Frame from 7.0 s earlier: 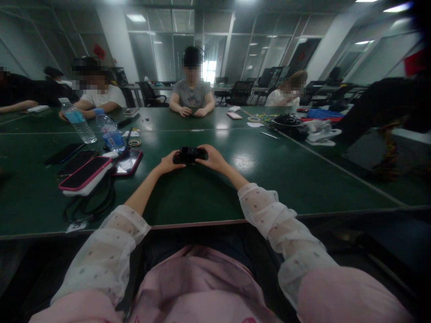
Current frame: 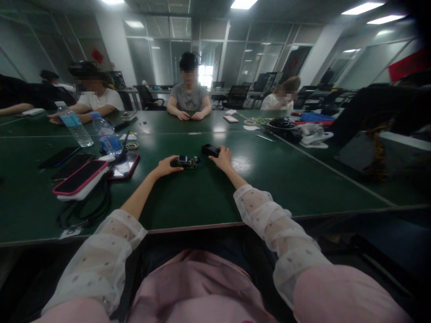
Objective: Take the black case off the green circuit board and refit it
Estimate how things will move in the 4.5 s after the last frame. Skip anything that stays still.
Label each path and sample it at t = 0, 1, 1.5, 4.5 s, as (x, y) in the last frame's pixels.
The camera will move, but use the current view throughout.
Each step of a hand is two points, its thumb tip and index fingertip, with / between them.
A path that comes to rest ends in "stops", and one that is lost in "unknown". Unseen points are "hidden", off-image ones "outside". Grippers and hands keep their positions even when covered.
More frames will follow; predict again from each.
black plastic case: (211, 151) (193, 154) (189, 161) (217, 150)
right hand: (211, 157)/(218, 148) (196, 162)/(196, 150) (195, 169)/(194, 157) (213, 156)/(226, 147)

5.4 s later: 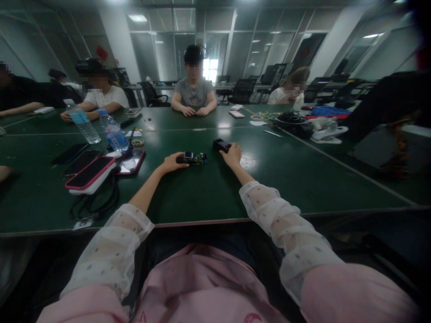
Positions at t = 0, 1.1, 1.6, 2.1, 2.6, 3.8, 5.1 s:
black plastic case: (222, 146) (194, 156) (193, 158) (193, 158) (194, 157) (223, 146) (224, 144)
right hand: (221, 151)/(230, 144) (199, 163)/(199, 151) (199, 166)/(198, 152) (199, 166)/(198, 153) (199, 164)/(199, 152) (222, 153)/(232, 145) (224, 149)/(232, 143)

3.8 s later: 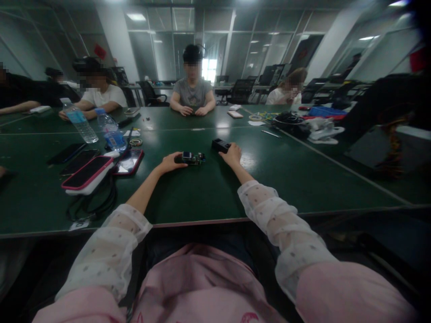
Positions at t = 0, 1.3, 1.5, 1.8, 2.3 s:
black plastic case: (222, 146) (223, 144) (224, 136) (204, 140) (197, 151)
right hand: (220, 153)/(230, 144) (223, 149)/(230, 143) (223, 144)/(232, 138) (206, 147)/(211, 137) (199, 158)/(201, 146)

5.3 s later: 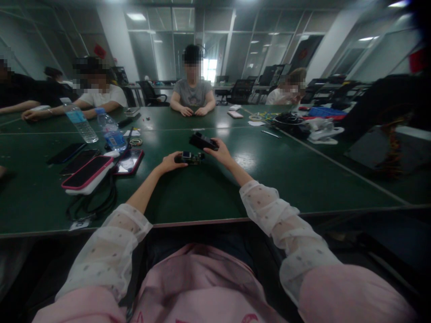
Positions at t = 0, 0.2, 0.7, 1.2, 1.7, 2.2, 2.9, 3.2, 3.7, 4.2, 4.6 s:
black plastic case: (203, 142) (218, 136) (225, 146) (225, 146) (225, 147) (225, 147) (216, 141) (200, 146) (193, 156) stops
right hand: (204, 149)/(210, 140) (216, 144)/(225, 136) (221, 153)/(234, 144) (223, 147)/(233, 144) (223, 150)/(233, 144) (223, 151)/(233, 144) (216, 145)/(223, 139) (202, 151)/(205, 142) (197, 164)/(197, 153) stops

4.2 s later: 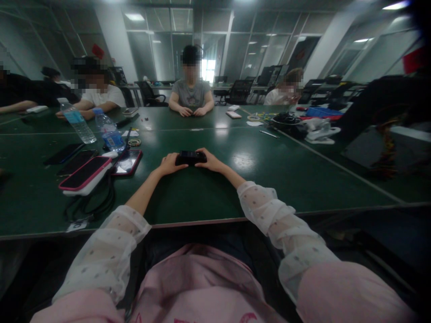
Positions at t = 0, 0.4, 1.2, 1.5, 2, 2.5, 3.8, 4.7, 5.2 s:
black plastic case: (191, 157) (191, 158) (193, 156) (193, 155) (199, 146) (230, 135) (229, 145) (207, 138) (195, 152)
right hand: (196, 166)/(196, 153) (196, 166)/(196, 153) (197, 165)/(197, 152) (197, 163)/(198, 151) (201, 154)/(204, 141) (229, 142)/(237, 134) (229, 145)/(237, 139) (208, 145)/(213, 135) (198, 158)/(198, 146)

